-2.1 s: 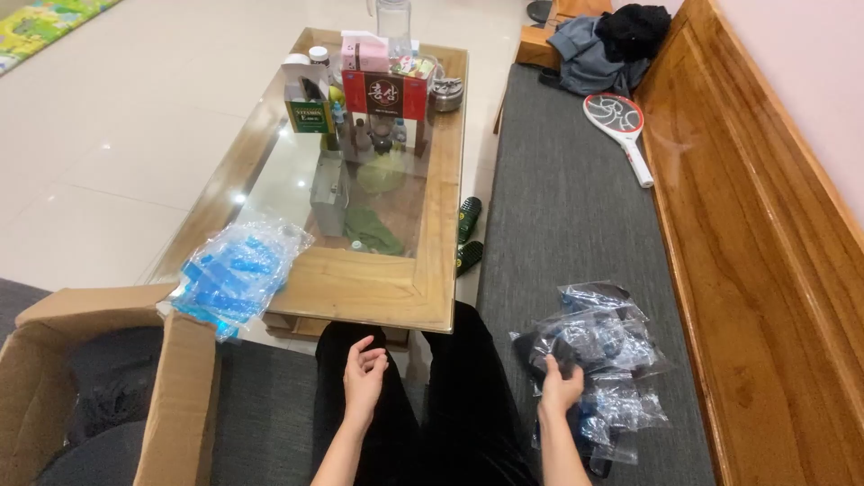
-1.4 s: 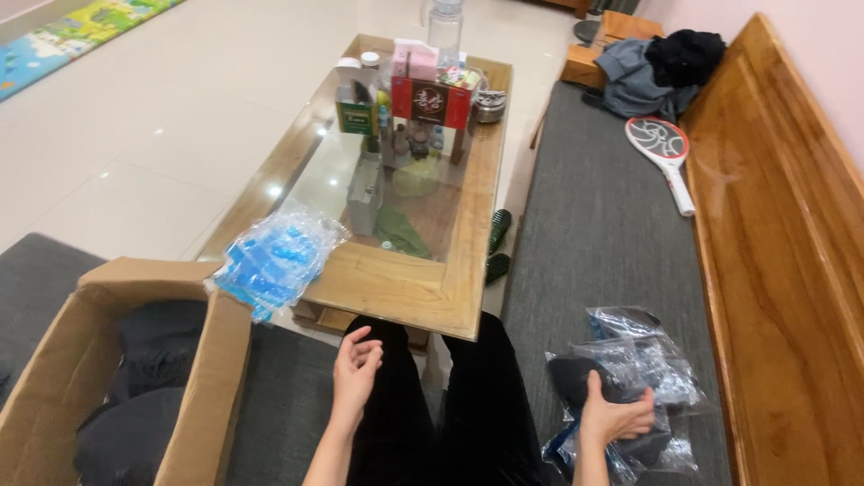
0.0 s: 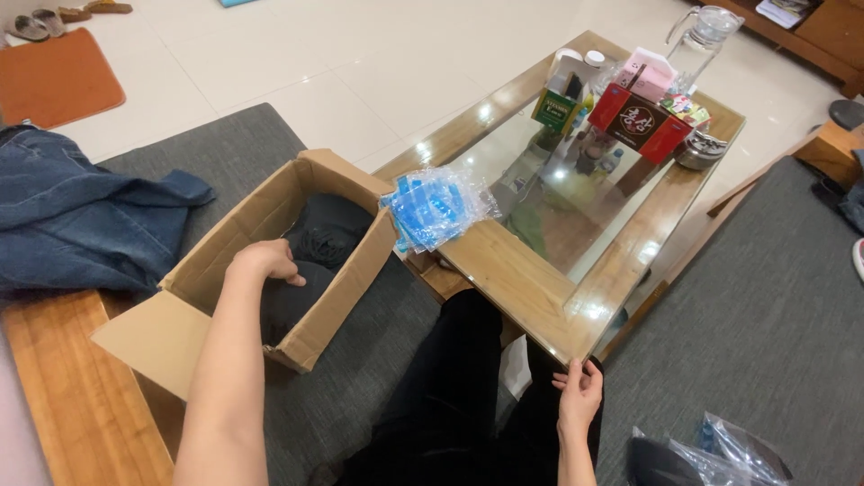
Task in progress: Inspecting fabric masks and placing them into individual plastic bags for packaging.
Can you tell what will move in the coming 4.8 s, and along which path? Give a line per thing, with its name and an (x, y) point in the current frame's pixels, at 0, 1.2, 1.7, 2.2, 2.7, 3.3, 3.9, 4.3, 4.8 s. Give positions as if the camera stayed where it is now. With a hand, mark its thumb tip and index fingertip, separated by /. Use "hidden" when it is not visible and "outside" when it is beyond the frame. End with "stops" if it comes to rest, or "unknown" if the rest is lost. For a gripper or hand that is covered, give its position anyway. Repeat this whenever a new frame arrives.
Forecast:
stack of black fabric masks: (290, 297) (316, 261) (557, 345) (563, 325) (566, 322) (572, 323) (544, 331) (535, 328) (526, 329)
left hand: (295, 286)/(287, 269) (319, 263)/(285, 235) (558, 355)/(565, 327) (558, 337)/(571, 309) (558, 335)/(584, 309) (564, 336)/(579, 291) (546, 351)/(548, 338) (549, 347)/(518, 324) (539, 353)/(514, 329)
right hand: (576, 362)/(583, 360) (601, 380)/(636, 381) (555, 365)/(565, 328) (563, 344)/(571, 327) (570, 341)/(577, 317) (575, 344)/(582, 327) (573, 349)/(584, 331) (571, 349)/(594, 325) (563, 348)/(565, 344)

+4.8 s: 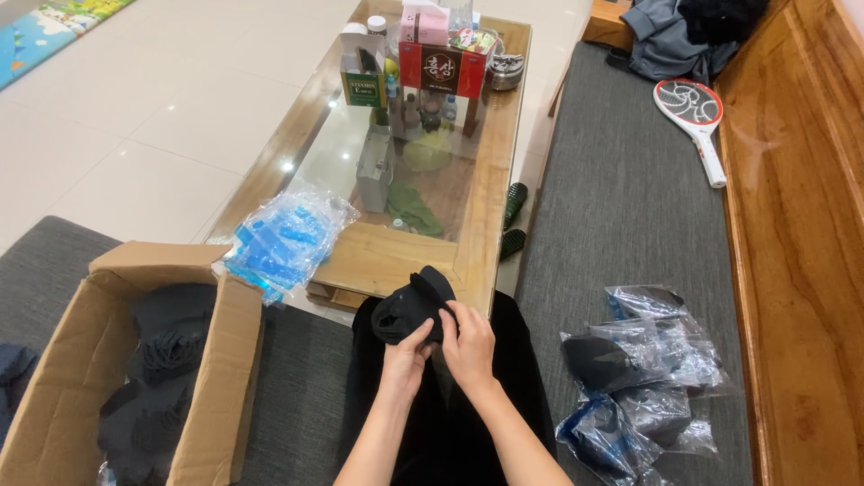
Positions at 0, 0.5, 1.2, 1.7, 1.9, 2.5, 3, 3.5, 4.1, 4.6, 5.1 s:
stack of black fabric masks: (410, 309) (415, 308) (415, 314) (403, 311) (397, 316) (389, 313) (403, 314) (401, 313) (400, 314) (386, 314) (383, 312)
black fabric mask: hidden hidden hidden (417, 307) (421, 301) (461, 283) (461, 283) (458, 282) (459, 284) (459, 284) hidden
black fabric mask: hidden hidden hidden hidden hidden hidden hidden hidden hidden (408, 306) (452, 277)
left hand: (434, 322)/(409, 312) (436, 322)/(407, 312) (439, 328)/(403, 317) (424, 327)/(404, 315) (418, 327)/(399, 313) (397, 330)/(392, 319) (413, 333)/(409, 321) (411, 332)/(407, 319) (415, 334)/(409, 315) (409, 330)/(404, 317) (394, 330)/(389, 318)
right hand: (442, 310)/(444, 305) (444, 312)/(455, 285) (447, 311)/(445, 302) (437, 314)/(437, 308) (439, 306)/(438, 302) (477, 296)/(486, 293) (472, 297)/(481, 287) (474, 300)/(481, 286) (439, 311)/(438, 287) (426, 326)/(427, 313) (470, 292)/(470, 290)

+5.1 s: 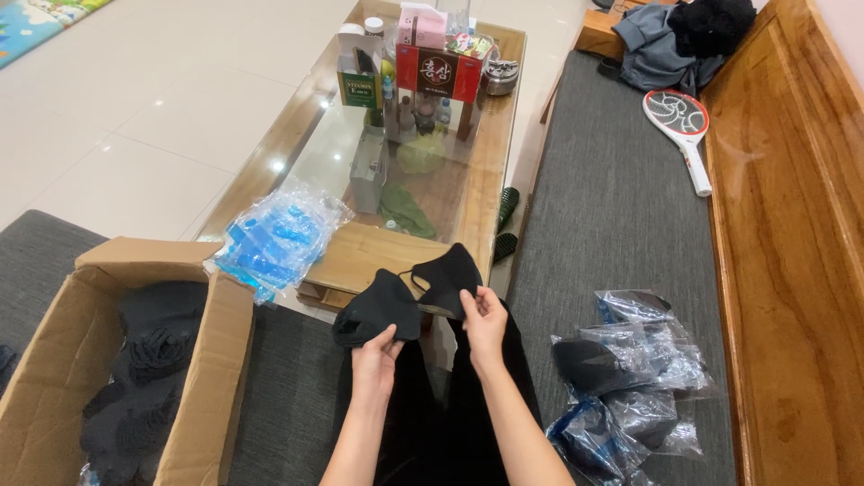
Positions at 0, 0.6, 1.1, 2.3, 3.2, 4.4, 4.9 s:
stack of black fabric masks: (378, 312) (383, 314) (387, 315) (409, 322) (381, 316) (382, 317) (388, 315)
black fabric mask: hidden hidden hidden hidden (398, 300) (455, 283) (454, 284)
left hand: (389, 330)/(384, 318) (396, 333)/(390, 321) (400, 334)/(393, 322) (420, 338)/(419, 325) (403, 330)/(398, 319) (392, 330)/(389, 324) (398, 330)/(396, 320)
right hand: (465, 293)/(466, 291) (468, 298)/(479, 293) (468, 305)/(485, 282) (440, 297)/(444, 278) (422, 323)/(423, 314) (471, 308)/(482, 299) (471, 310)/(482, 299)

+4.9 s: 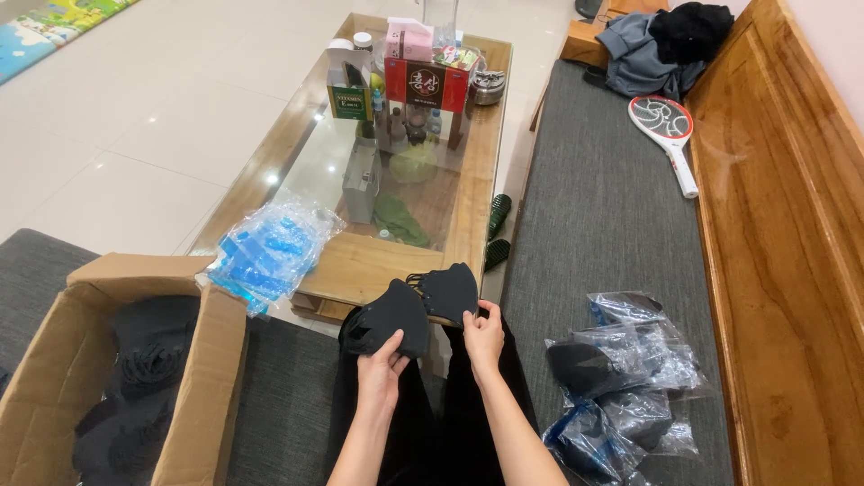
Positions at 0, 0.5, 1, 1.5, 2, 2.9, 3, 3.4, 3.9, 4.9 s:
stack of black fabric masks: (386, 323) (390, 320) (409, 330) (411, 328) (392, 324) (362, 320) (364, 320) (376, 319) (383, 319) (387, 323)
black fabric mask: hidden hidden hidden hidden (415, 311) (451, 280) (453, 285) stops
left hand: (396, 337)/(394, 327) (396, 332)/(398, 326) (421, 346)/(419, 335) (421, 346)/(418, 337) (408, 336)/(408, 330) (372, 332)/(368, 329) (374, 332)/(370, 328) (386, 334)/(385, 329) (392, 336)/(393, 330) (400, 339)/(400, 335)
right hand: (469, 315)/(479, 305) (471, 313)/(485, 301) (443, 307)/(445, 291) (440, 315)/(442, 291) (426, 326)/(432, 314) (469, 288)/(469, 291) (469, 291)/(469, 295) (469, 297)/(476, 296) (466, 298)/(479, 286) (466, 300)/(474, 292)

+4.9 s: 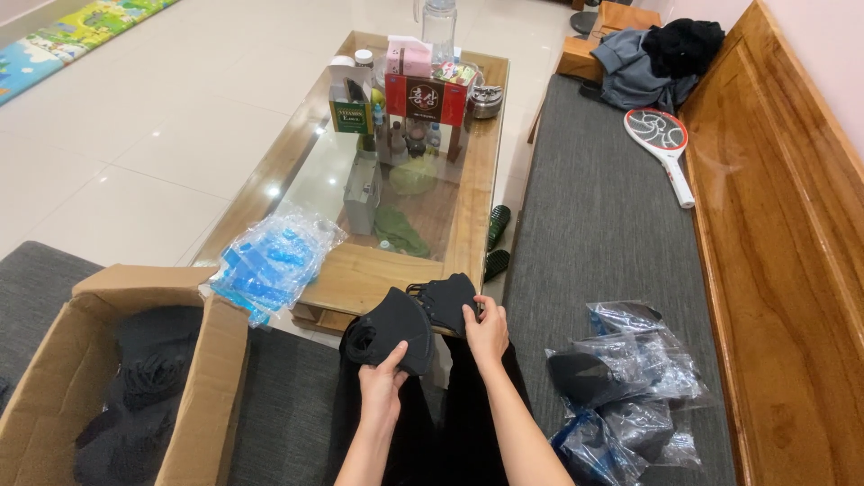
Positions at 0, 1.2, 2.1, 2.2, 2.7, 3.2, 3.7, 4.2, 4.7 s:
stack of black fabric masks: (389, 332) (408, 340) (368, 331) (369, 332) (379, 334) (382, 338) (386, 339) (398, 337) (405, 338)
black fabric mask: hidden (423, 329) (449, 296) (451, 298) (450, 300) (448, 301) (446, 301) (452, 291) (452, 291)
left hand: (401, 348)/(401, 343) (422, 355)/(423, 348) (374, 340)/(372, 337) (377, 342)/(375, 338) (388, 344)/(389, 340) (392, 346)/(393, 341) (395, 347)/(396, 343) (405, 343)/(405, 340) (418, 347)/(414, 340)
right hand: (467, 309)/(475, 301) (436, 324)/(441, 323) (459, 311)/(458, 305) (461, 311)/(473, 302) (462, 315)/(475, 300) (459, 317)/(466, 303) (457, 317)/(464, 304) (454, 312)/(449, 307) (434, 312)/(433, 297)

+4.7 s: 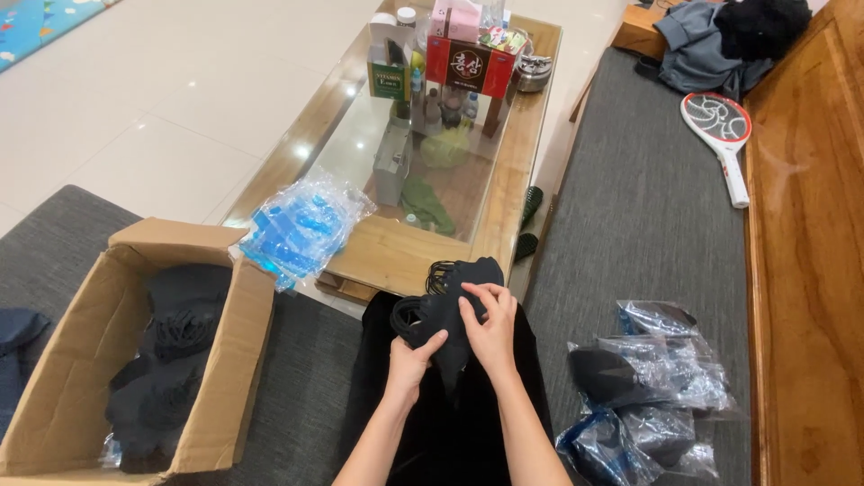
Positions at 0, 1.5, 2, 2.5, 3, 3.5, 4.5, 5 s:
stack of black fabric masks: (429, 327) (415, 294) (390, 293) (400, 296) (407, 299) (414, 301) (431, 309) (421, 305)
black fabric mask: hidden (444, 280) (482, 272) (479, 276) (478, 279) (478, 282) (482, 263) (482, 263)
left hand: (442, 337)/(438, 329) (433, 310)/(433, 307) (395, 304)/(393, 302) (404, 310)/(404, 312) (413, 311)/(415, 311) (421, 312)/(423, 308) (438, 325)/(436, 317) (433, 318)/(426, 307)
right hand: (462, 303)/(462, 288) (461, 292)/(462, 280) (494, 287)/(494, 289) (488, 292)/(501, 282) (487, 296)/(505, 278) (486, 298)/(498, 284) (460, 290)/(463, 268) (453, 299)/(461, 288)

